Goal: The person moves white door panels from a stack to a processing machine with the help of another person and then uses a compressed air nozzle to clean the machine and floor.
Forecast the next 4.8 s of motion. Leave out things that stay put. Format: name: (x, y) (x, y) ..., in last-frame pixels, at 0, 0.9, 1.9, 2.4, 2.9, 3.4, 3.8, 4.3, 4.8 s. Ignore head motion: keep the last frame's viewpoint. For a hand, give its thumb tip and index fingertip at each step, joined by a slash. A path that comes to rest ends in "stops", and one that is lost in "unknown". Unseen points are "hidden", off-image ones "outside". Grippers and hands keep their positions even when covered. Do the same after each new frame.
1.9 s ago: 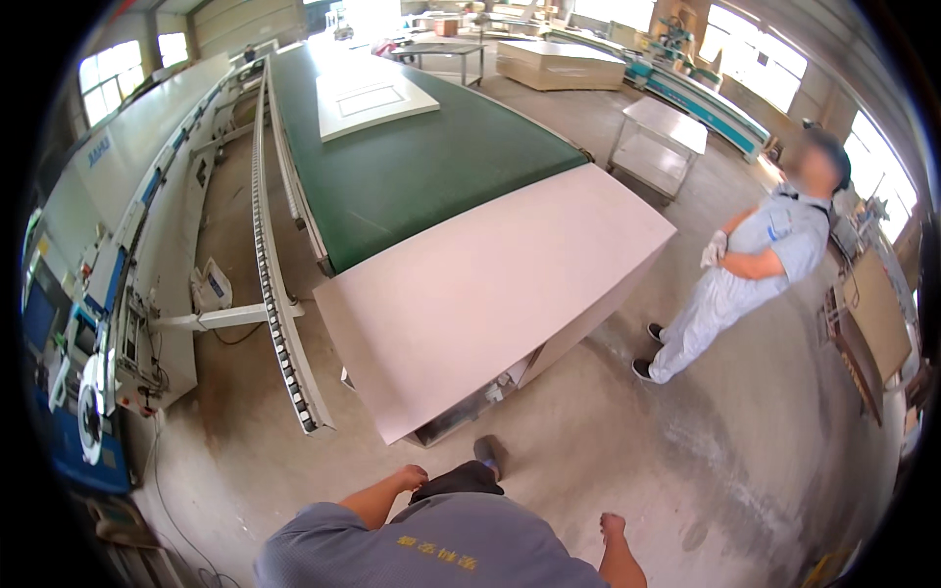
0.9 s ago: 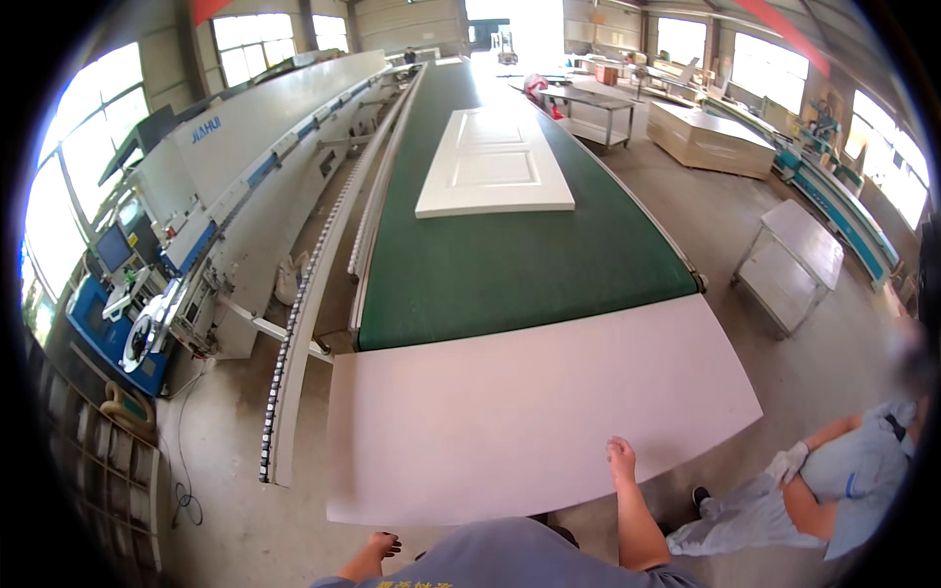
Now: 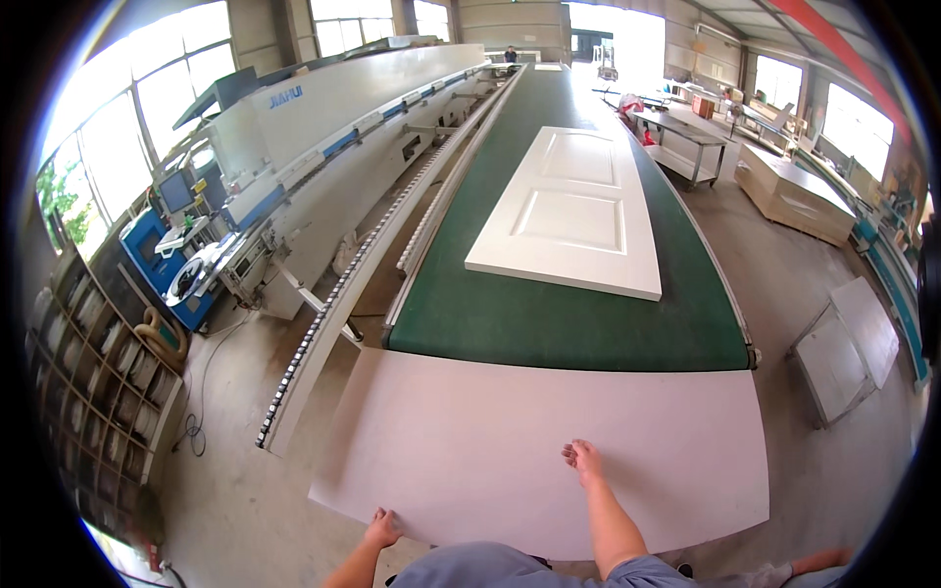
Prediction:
white door panel: (576, 198) (576, 198) (562, 294) (562, 335) (538, 387) (522, 458) (509, 518) outside outside
left hand: (404, 532)/(392, 512) (406, 530)/(395, 510) (404, 526)/(394, 508) (391, 504)/(384, 498) (382, 485)/(392, 493) (362, 525)/(368, 535) (354, 558)/(361, 565) (310, 579)/(321, 575) (256, 570)/(268, 572)
right hand: (575, 443)/(573, 442) (583, 435)/(576, 434) (626, 452)/(612, 452) (626, 501)/(618, 497) (589, 574)/(581, 569) outside outside outside outside

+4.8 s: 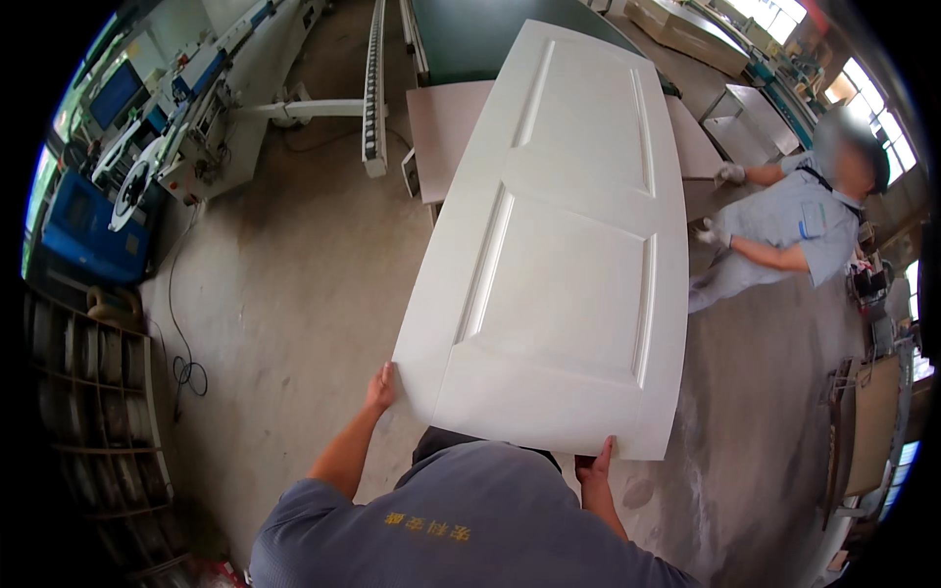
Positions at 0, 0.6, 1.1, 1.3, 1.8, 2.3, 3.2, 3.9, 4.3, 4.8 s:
white door panel: (566, 223) (545, 301) (429, 334) (366, 358) (306, 385) (151, 295) (194, 300) (188, 222) (180, 154) (182, 144)
left hand: (388, 362)/(393, 368) (340, 404)/(344, 401) (280, 404)/(291, 411) (257, 397)/(268, 405) (199, 331)/(214, 352) (179, 232)/(186, 265) (246, 143)/(248, 158) (323, 111)/(327, 125) (313, 85)/(319, 97) (302, 71)/(309, 82)
right hand: (612, 437)/(596, 426) (549, 509)/(538, 496) (483, 562)/(482, 547) (445, 579)/(446, 561) (317, 565)/(327, 550) (200, 495)/(215, 490) (146, 318)/(158, 323) (191, 191)/(201, 193) (188, 149)/(195, 154) (194, 130)/(201, 135)

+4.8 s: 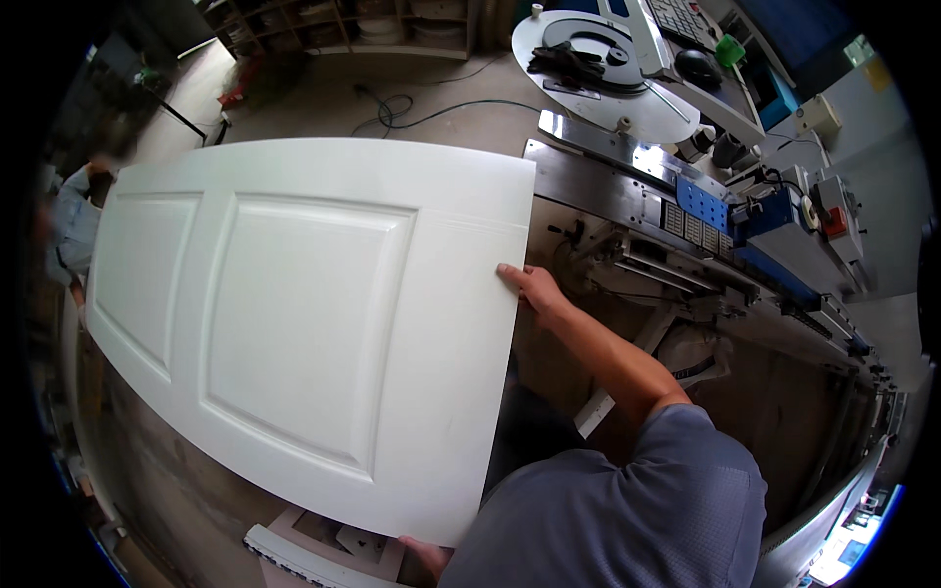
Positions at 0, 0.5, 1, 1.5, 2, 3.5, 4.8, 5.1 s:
white door panel: (272, 301) (298, 281) (322, 284) (390, 292) (412, 276) (476, 352) (433, 303) (462, 340)
left hand: (399, 529)/(418, 515) (435, 497)/(459, 487) (247, 438)/(277, 424) (235, 387)/(258, 370) (245, 397)/(268, 382) (366, 477)/(374, 480) (216, 413)/(226, 407) (231, 414)/(241, 407)
right hand: (503, 268)/(499, 278) (504, 439)/(503, 434) (535, 502)/(528, 490) (615, 509)/(611, 487) unknown

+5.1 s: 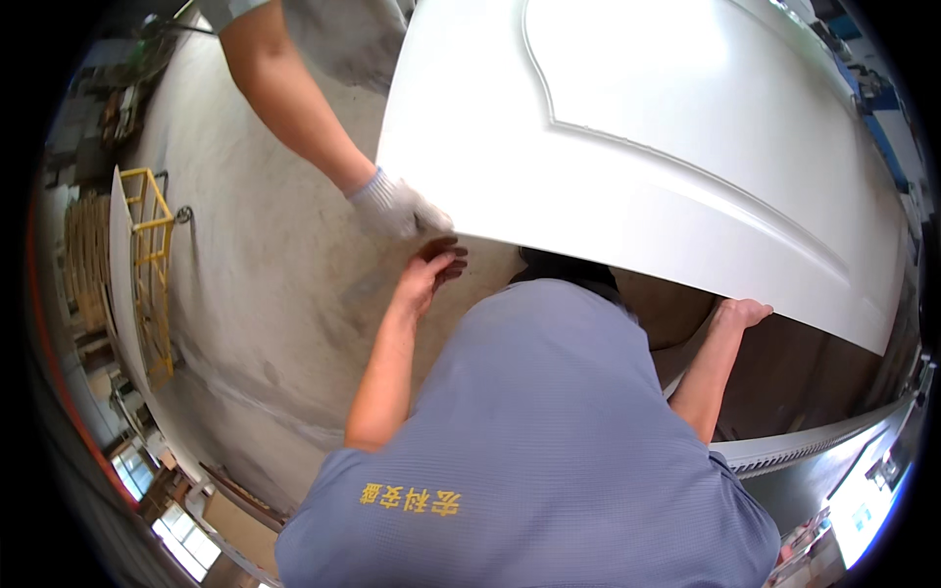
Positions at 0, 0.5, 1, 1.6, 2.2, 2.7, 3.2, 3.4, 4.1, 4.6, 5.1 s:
white door panel: (706, 140) (753, 148) (902, 203) stops
left hand: (449, 256)/(454, 247) (404, 211)/(415, 214) (358, 148)/(366, 151) (381, 187)/(385, 186) (341, 257)/(339, 248) (370, 423)/(375, 419) (385, 378)/(385, 373) (372, 389)/(370, 383) (369, 424)/(369, 415) (426, 477)/(428, 471) (374, 435)/(372, 431)
right hand: (772, 301)/(766, 271) (729, 301)/(723, 268) (508, 350)/(511, 347) (333, 386)/(330, 383) (294, 367)/(297, 364) (289, 420)/(293, 417) (306, 433)/(307, 430) (322, 452)/(322, 450) (353, 477)/(354, 472) (381, 506)/(382, 502) (409, 507)/(410, 506)

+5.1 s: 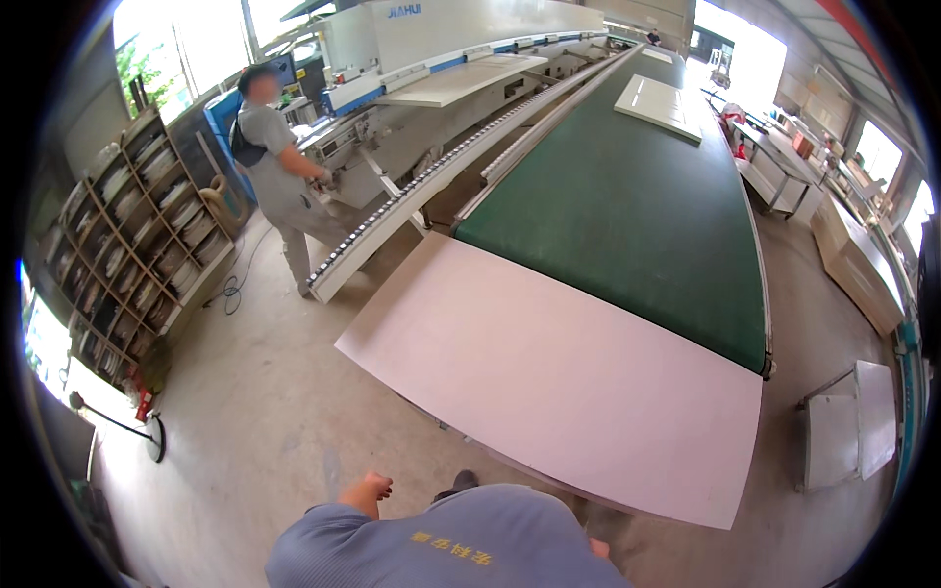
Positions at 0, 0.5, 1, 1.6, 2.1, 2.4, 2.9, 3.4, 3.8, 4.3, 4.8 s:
left hand: (394, 480)/(393, 485) (462, 493)/(462, 493) (439, 524)/(437, 528) (411, 504)/(413, 507) (400, 517)/(403, 520) (400, 509)/(403, 511) (391, 518)/(394, 520) (384, 518)/(388, 519) (379, 517)/(382, 516) (379, 496)/(381, 496) (402, 456)/(406, 457)
right hand: (582, 546)/(583, 545) (609, 510)/(604, 513) (611, 525)/(607, 529) (571, 521)/(568, 524) (569, 542)/(568, 545) (560, 530)/(558, 532) (554, 540)/(550, 541) (567, 520)/(564, 523) (594, 469)/(591, 468) (605, 423)/(599, 422) (620, 420)/(613, 418)

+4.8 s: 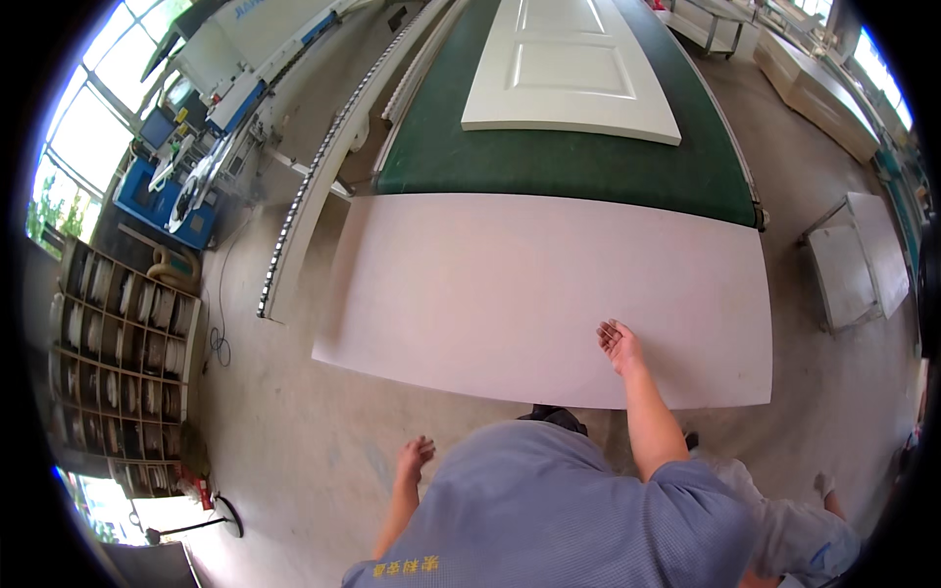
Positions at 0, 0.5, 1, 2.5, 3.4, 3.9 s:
white door panel: (566, 56) (566, 56) (479, 111) (509, 202) (399, 332) (287, 466)
left hand: (420, 437)/(426, 435) (473, 257)/(466, 253) (471, 204)/(460, 214) (411, 368)/(423, 371) (356, 404)/(372, 414) (299, 415)/(313, 413)
right hand: (618, 321)/(611, 321) (636, 368)/(627, 366) (638, 490)/(631, 485) (633, 412)/(628, 411) (562, 513)/(557, 504) (456, 555)/(458, 545)

